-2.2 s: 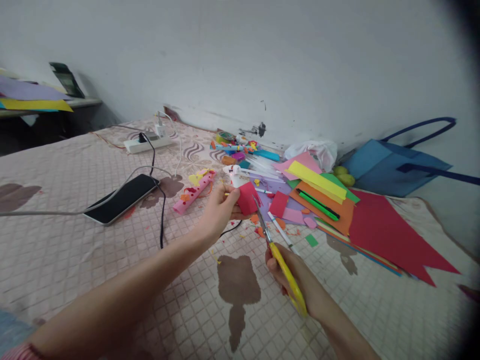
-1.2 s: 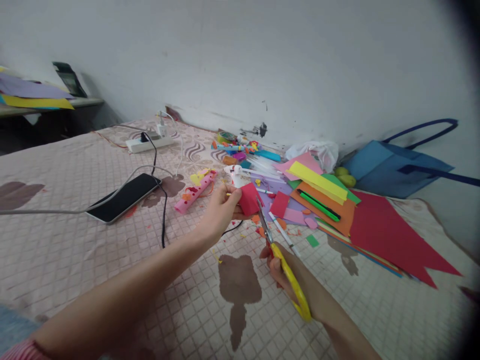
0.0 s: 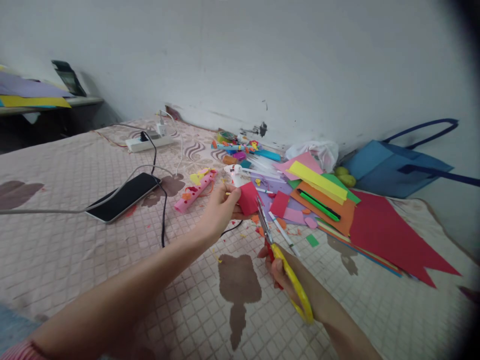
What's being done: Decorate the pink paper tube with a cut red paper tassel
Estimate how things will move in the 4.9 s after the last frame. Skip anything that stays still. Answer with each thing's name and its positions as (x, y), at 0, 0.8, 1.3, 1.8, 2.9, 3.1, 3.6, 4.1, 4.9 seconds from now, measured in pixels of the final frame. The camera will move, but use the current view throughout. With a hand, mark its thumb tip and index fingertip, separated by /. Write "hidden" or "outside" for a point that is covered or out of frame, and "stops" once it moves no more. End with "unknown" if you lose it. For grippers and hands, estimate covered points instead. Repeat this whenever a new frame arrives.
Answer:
right hand: (270, 255)/(262, 261) (262, 253)/(265, 265) (267, 256)/(261, 261) (265, 254)/(261, 260) (262, 253)/(264, 264) (259, 253)/(265, 265) (267, 256)/(260, 260) (263, 254)/(261, 260) (259, 255)/(266, 265)

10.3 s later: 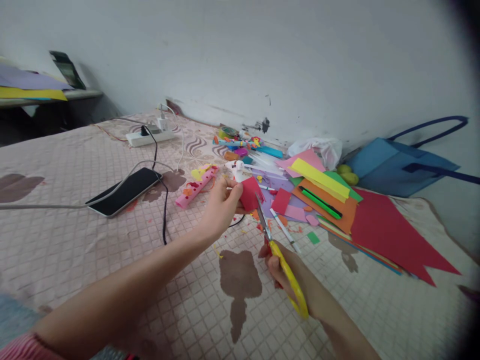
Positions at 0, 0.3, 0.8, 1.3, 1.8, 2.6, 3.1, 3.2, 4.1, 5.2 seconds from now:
left hand: (245, 184)/(238, 190) (245, 185)/(239, 191) (244, 186)/(239, 191) (244, 186)/(239, 191) (244, 185)/(239, 190) (254, 192)/(244, 199) stops
right hand: (265, 252)/(263, 261) (266, 253)/(260, 257) (268, 255)/(260, 258) (269, 253)/(261, 257) (265, 252)/(265, 263) (269, 252)/(265, 262) (272, 254)/(260, 259) stops

